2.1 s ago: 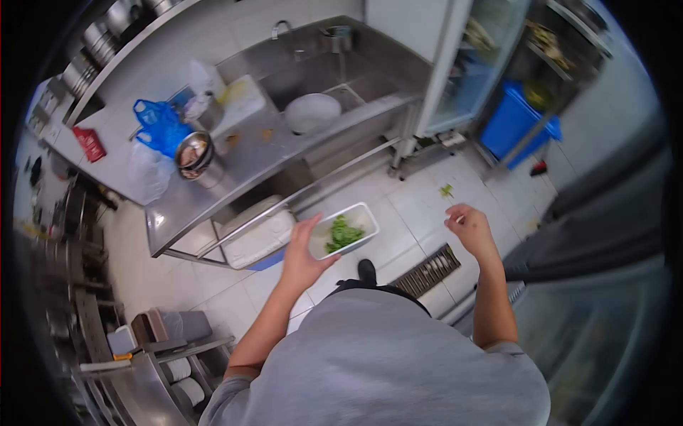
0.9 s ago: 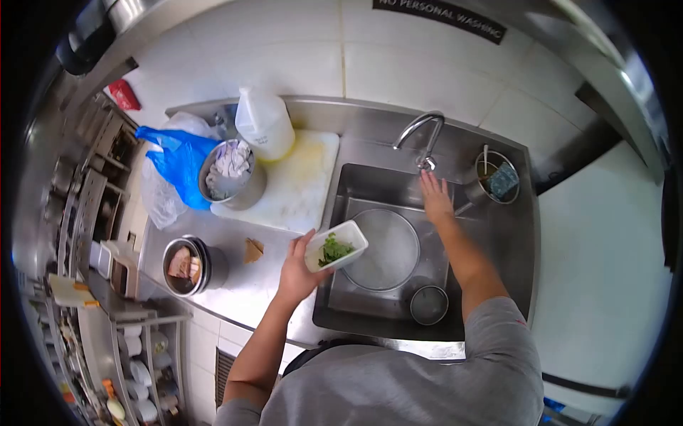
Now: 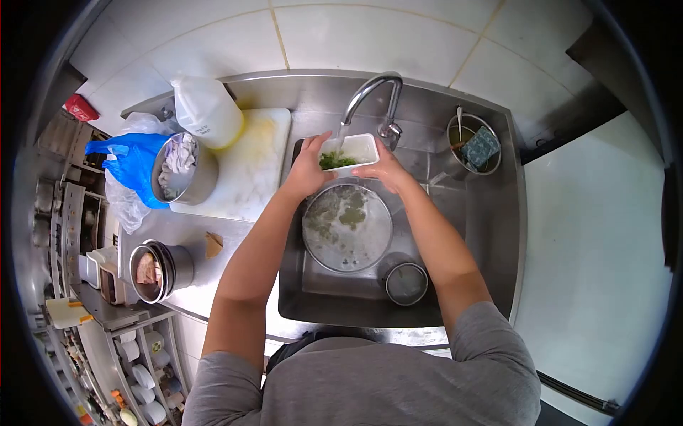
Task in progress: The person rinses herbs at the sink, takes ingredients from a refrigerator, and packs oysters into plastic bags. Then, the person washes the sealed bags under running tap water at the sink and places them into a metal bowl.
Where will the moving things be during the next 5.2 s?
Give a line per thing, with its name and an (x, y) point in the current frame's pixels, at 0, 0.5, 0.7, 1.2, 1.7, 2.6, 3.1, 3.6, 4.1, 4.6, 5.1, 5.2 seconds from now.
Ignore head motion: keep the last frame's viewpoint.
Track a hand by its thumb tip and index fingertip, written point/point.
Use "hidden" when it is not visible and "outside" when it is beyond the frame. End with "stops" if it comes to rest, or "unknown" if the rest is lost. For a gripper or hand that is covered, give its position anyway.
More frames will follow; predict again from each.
white rectangular tub of green herbs: (348, 155) (351, 153) (358, 157) (395, 180) (342, 201) (190, 374) outside outside outside outside outside outside
left hand: (334, 177)/(328, 132) (303, 145)/(306, 139) (322, 147)/(328, 145) (361, 138)/(357, 136) (330, 225)/(310, 189) (205, 386)/(172, 370) outside outside outside outside outside outside
right hand: (353, 173)/(360, 139) (356, 173)/(373, 145) (362, 179)/(383, 148) (398, 205)/(421, 172) (389, 162)/(401, 143) (194, 378)/(186, 375) outside outside outside outside outside outside

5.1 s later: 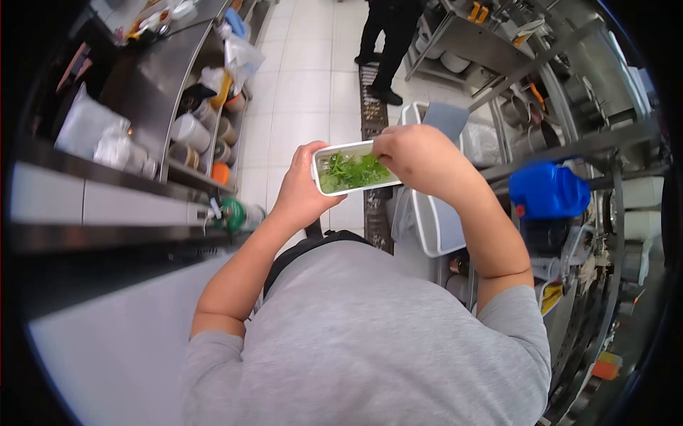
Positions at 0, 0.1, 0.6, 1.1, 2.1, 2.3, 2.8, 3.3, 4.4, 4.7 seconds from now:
white rectangular tub of green herbs: (355, 168) (346, 121) (312, 2) outside hidden hidden hidden hidden hidden hidden
left hand: (344, 193)/(324, 147) (333, 143)/(318, 99) (309, 13)/outside outside outside outside outside outside (318, 42)/(319, 42) (300, 78)/(301, 87)
right hand: (392, 162)/(384, 158) (377, 111)/(365, 107) outside outside outside outside outside outside outside (214, 16)/(208, 24)

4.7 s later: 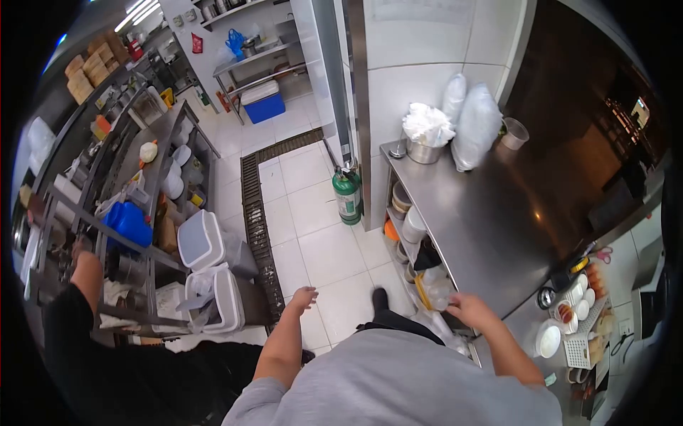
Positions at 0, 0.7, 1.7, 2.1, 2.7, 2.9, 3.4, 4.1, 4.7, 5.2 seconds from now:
glass refrigerator door: hidden hidden (355, 21) (355, 21) (355, 21) (357, 13) (351, 3) (242, 23) (219, 34) (241, 67)
left hand: (316, 293)/(315, 289) (237, 256)/(240, 258) (244, 113)/(245, 114) (277, 70)/(277, 72) (331, 63)/(330, 64) (349, 58)/(349, 59) (383, 48)/(384, 50) (372, 52)/(373, 54) (360, 56)/(362, 59) (355, 53)/(356, 57)
right hand: (448, 311)/(451, 300) (280, 144)/(276, 144) (288, 68)/(290, 68) (325, 57)/(327, 58) outside outside outside outside (248, 4)/(241, 11) (254, 13)/(248, 14)

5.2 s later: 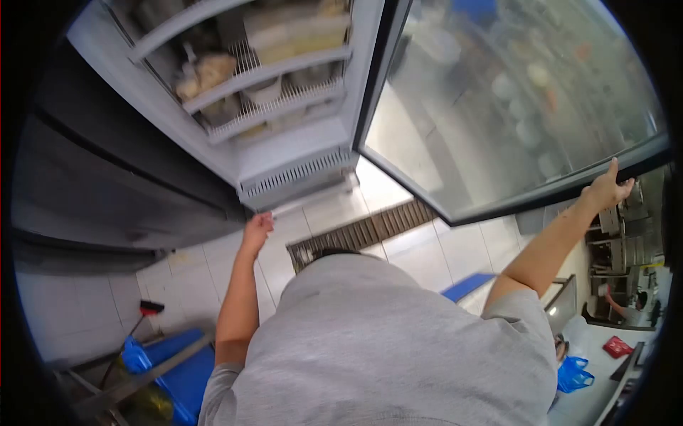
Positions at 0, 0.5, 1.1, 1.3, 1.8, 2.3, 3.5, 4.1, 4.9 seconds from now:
glass refrigerator door: (507, 101) (422, 158) stops
left hand: (270, 221)/(271, 217) (298, 282)/(292, 275) (345, 294)/(337, 289) (344, 292)/(337, 288) unknown
right hand: (616, 166)/(626, 179) (352, 222)/(350, 223) (351, 172)/(350, 171) (350, 174)/(351, 170) (346, 175)/(350, 171) (346, 177)/(350, 171) (343, 175)/(346, 170) (340, 172)/(342, 168) (402, 221)/(405, 205)

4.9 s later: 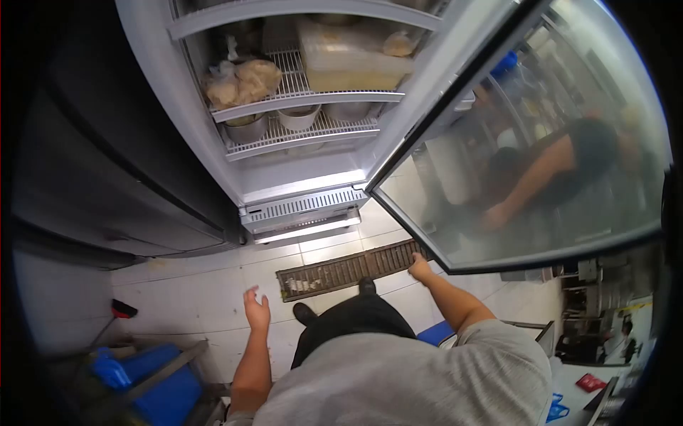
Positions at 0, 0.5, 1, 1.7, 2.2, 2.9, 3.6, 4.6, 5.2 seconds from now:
small bag of yellow noodles: (401, 43) (401, 43) (401, 43) (318, 96) (289, 81) (270, 80) (288, 80) (293, 83) (279, 37)
left hand: (264, 298)/(257, 288) (233, 289)/(227, 278) (235, 227)/(230, 220) (324, 85)/(310, 68) (294, 74)/(285, 56) (267, 78)/(247, 66) (290, 70)/(270, 59) (290, 80)/(267, 72) (269, 14)/(269, 11)
right hand: (410, 269)/(413, 253) (369, 245)/(368, 231) (394, 80)/(403, 61) (343, 63)/(340, 66) outside outside outside outside outside

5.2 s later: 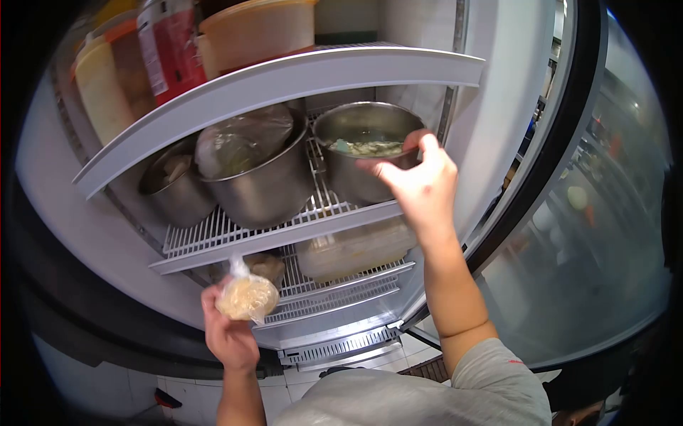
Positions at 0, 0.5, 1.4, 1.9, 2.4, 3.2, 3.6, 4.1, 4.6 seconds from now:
small bag of yellow noodles: (246, 297) (233, 254) (270, 308) outside hidden hidden hidden hidden hidden
large steel pot: (257, 174) (258, 177) (374, 281) outside hidden hidden hidden hidden hidden
small steel pot of oysters: (368, 149) (400, 227) outside hidden hidden hidden hidden hidden hidden
clear plastic bag of greens: (243, 143) (234, 145) (393, 238) outside hidden hidden hidden hidden hidden
left hand: (219, 310)/(222, 290) (241, 203)/(211, 172) (303, 270)/(308, 248) outside unknown
right hand: (368, 163)/(409, 150) (408, 259)/(469, 254) unknown

